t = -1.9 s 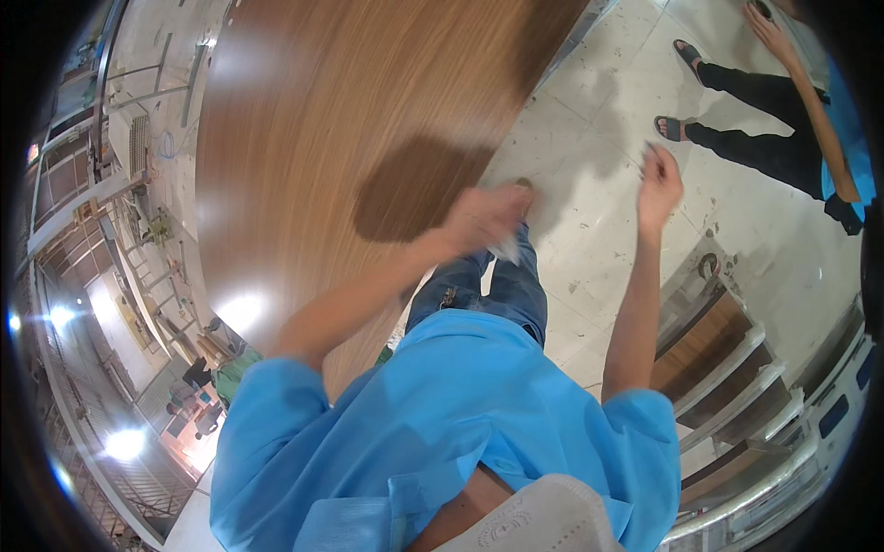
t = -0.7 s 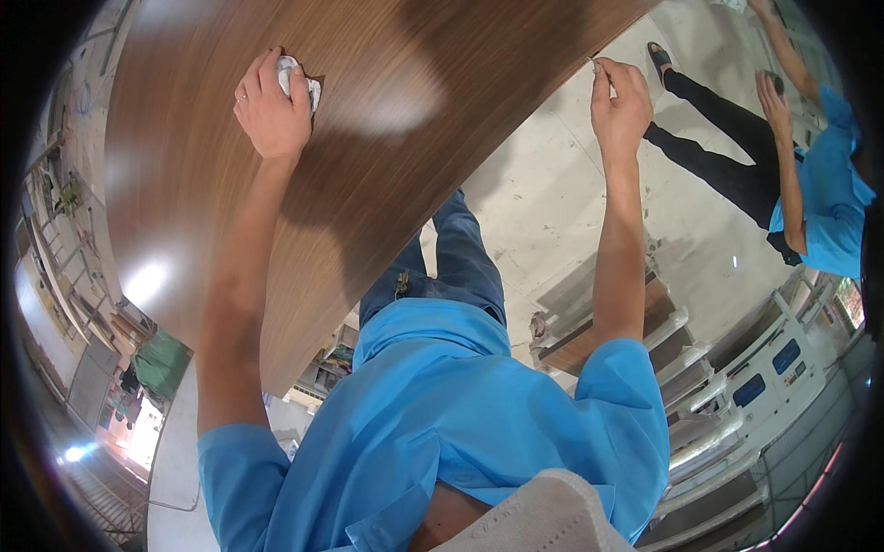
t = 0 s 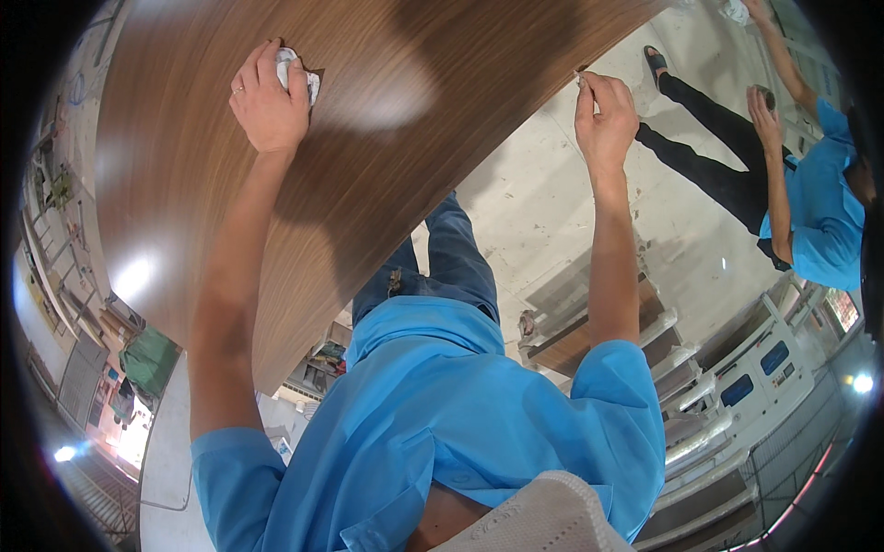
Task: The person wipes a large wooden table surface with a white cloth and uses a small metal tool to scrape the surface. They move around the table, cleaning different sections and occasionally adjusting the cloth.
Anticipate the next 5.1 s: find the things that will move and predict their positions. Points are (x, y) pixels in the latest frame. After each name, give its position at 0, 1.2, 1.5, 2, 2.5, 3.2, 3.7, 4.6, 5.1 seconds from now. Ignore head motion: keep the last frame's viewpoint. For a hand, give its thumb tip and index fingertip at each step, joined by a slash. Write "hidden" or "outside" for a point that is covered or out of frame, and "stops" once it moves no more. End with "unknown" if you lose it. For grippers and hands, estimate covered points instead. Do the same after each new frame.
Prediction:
white cloth: (297, 75) (403, 78) (549, 41) (304, 237) (254, 223) (241, 293) (238, 297) (240, 293) (234, 315)
small metal scraper blade: (581, 76) (587, 152) (594, 193) (549, 101) (576, 31) (372, 247) (565, 74) (443, 154) (466, 135)
left hand: (297, 61)/(277, 41) (438, 58)/(426, 19) (570, 79)/(606, 73) (290, 224)/(284, 205) (248, 224)/(233, 211) (235, 291)/(222, 282) (233, 296)/(220, 288) (235, 294)/(222, 285) (230, 316)/(218, 310)
right hand: (587, 81)/(585, 72) (585, 154)/(579, 147) (607, 181)/(591, 173) (548, 114)/(538, 111) (570, 46)/(574, 34) (378, 249)/(371, 241) (556, 86)/(564, 69) (450, 171)/(437, 154) (469, 149)/(471, 133)

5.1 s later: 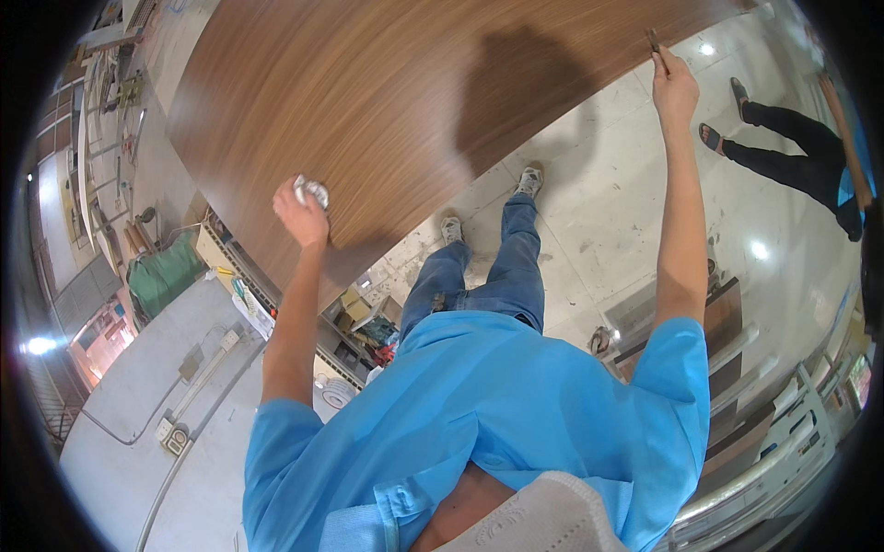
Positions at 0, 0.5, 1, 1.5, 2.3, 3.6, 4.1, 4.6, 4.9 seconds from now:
white cloth: (312, 192) (298, 206) (295, 210) (299, 205) (303, 198) (307, 193) (391, 148) (463, 61) (459, 65)
small metal scraper blade: (655, 46) (499, 154) (630, 71) (574, 106) (438, 196) (329, 308) (572, 226) (703, 23) (683, 28)
left hand: (307, 191)/(296, 177) (291, 203)/(282, 191) (290, 207)/(280, 195) (293, 202)/(284, 191) (298, 193)/(289, 181) (303, 191)/(293, 176) (401, 147)/(401, 114) (469, 55)/(473, 24) (464, 61)/(468, 29)
right hand: (657, 56)/(656, 48) (498, 168)/(495, 160) (625, 78)/(629, 69) (574, 114)/(576, 106) (447, 215)/(442, 201) (335, 316)/(332, 307) (554, 229)/(560, 215) (702, 33)/(704, 30) (684, 39)/(681, 27)

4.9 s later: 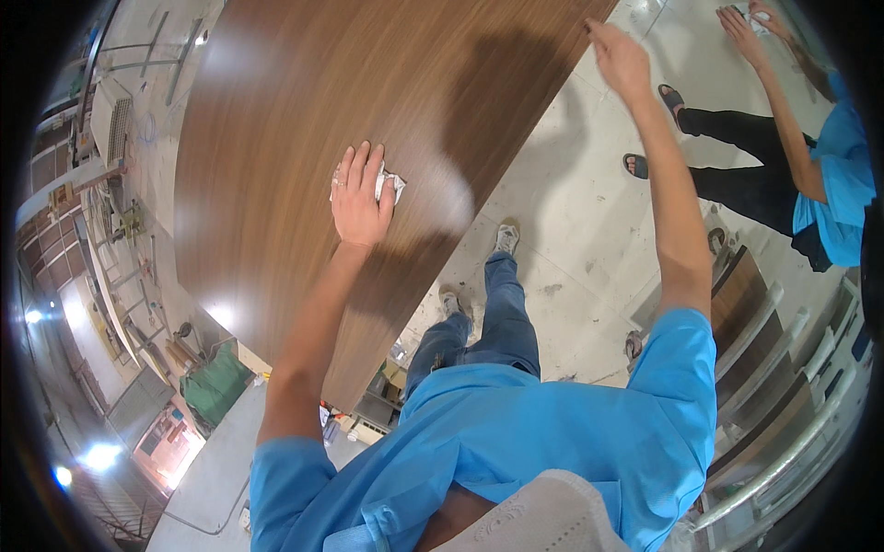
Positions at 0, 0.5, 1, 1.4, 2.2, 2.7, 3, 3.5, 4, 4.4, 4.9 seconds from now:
white cloth: (384, 186) (387, 182) (383, 187) (381, 191) (383, 186) (369, 202) (307, 314) (304, 339) (301, 333) stops
small metal scraper blade: (588, 28) (560, 64) (519, 133) (529, 118) (549, 88) (510, 152) (406, 294) (418, 283) (393, 321) (353, 384) (355, 397)
left hand: (387, 180)/(379, 147) (391, 179)/(381, 147) (385, 182)/(376, 149) (381, 188)/(372, 155) (384, 182)/(375, 150) (368, 200)/(360, 174) (306, 311)/(294, 292) (304, 338)/(291, 321) (302, 333)/(289, 318) (302, 332)/(289, 316) (308, 328)/(294, 314)
right hand: (594, 40)/(587, 26) (572, 84)/(565, 73) (525, 154)/(515, 137) outside (549, 110)/(545, 95) (510, 180)/(503, 157) (423, 305)/(414, 291) (427, 296)/(420, 284) (401, 334)/(395, 328) (369, 385)/(356, 378) (369, 403)/(360, 396)

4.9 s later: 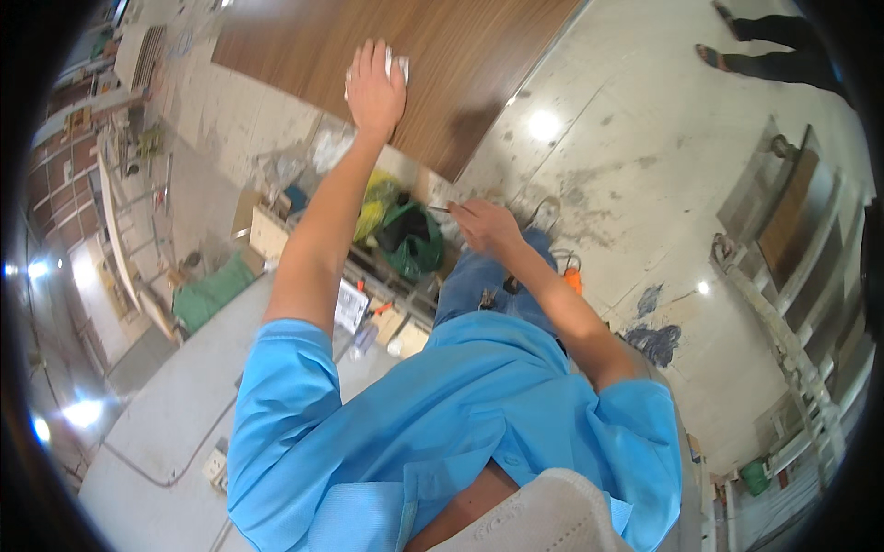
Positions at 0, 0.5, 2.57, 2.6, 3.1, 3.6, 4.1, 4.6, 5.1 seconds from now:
white cloth: (394, 68) (488, 71) outside outside outside outside outside outside outside
small metal scraper blade: (441, 208) (667, 240) hidden hidden hidden outside hidden hidden outside
left hand: (400, 66)/(385, 42) (522, 81)/(534, 54) outside outside outside outside outside outside outside
right hand: (461, 222)/(450, 206) (655, 240)/(649, 245) unknown

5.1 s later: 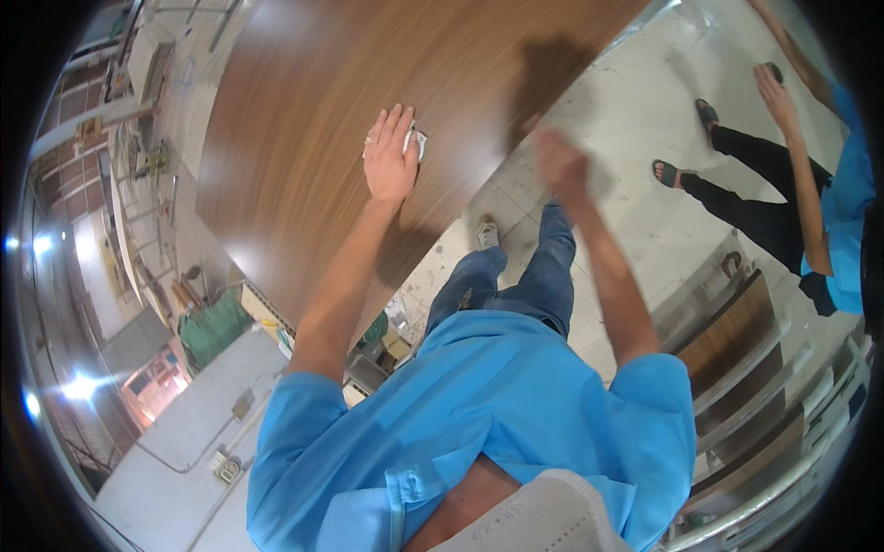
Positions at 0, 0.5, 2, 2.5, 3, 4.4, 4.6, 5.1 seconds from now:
white cloth: (413, 144) (309, 274) (314, 261) (322, 275) (324, 352) (346, 335) (353, 329) (361, 342)
small metal scraper blade: (529, 122) (433, 239) (425, 247) (364, 318) (378, 304) (383, 360) (397, 363) (422, 378)
left hand: (414, 137)/(410, 110) (306, 270)/(293, 252) (313, 258)/(300, 241) (323, 273)/(314, 255) (318, 343)/(314, 336) (353, 341)/(351, 330) (363, 337)/(355, 324) (368, 328)/(360, 320)
right hand: (535, 141)/(527, 128) (452, 255)/(440, 237) (431, 263)/(429, 253) (377, 330)/(368, 322) (384, 312)/(380, 304) (378, 363)/(382, 358) (392, 365)/(395, 362) (415, 376)/(420, 371)

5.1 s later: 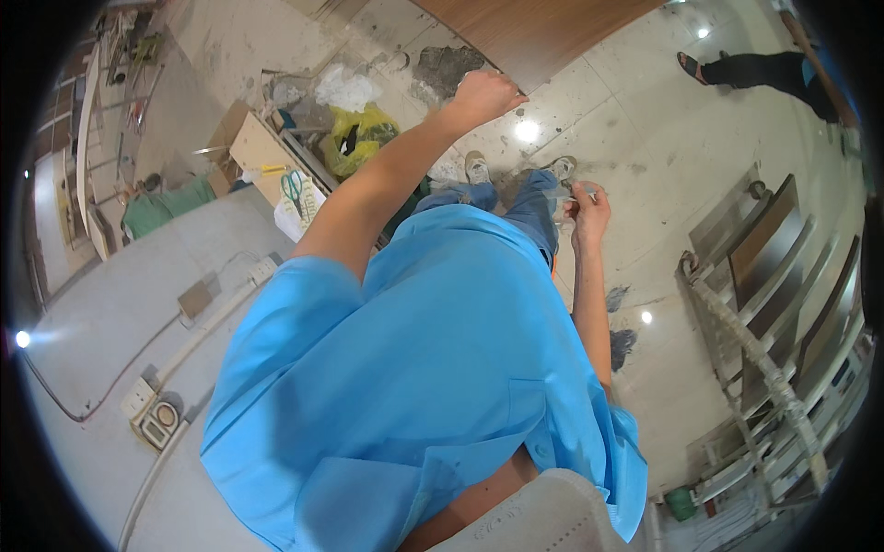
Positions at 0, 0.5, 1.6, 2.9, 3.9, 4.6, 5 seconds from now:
white cloth: (497, 126) (498, 152) (509, 135) (515, 136) hidden hidden (440, 127)
small metal scraper blade: (583, 188) (526, 122) (524, 105) (528, 104) (572, 152) (593, 177) (585, 107)
left hand: (521, 101)/(502, 96) (512, 115)/(509, 125) (508, 100)/(512, 100) (511, 102)/(517, 102) (510, 105)/(490, 103) (526, 105)/(508, 104) (452, 81)/(449, 83)
right hand: (577, 181)/(576, 180) (542, 119)/(537, 123) (536, 99)/(534, 109) (543, 95)/(541, 105) (578, 158)/(573, 171) (607, 182)/(600, 192) (605, 113)/(598, 114)

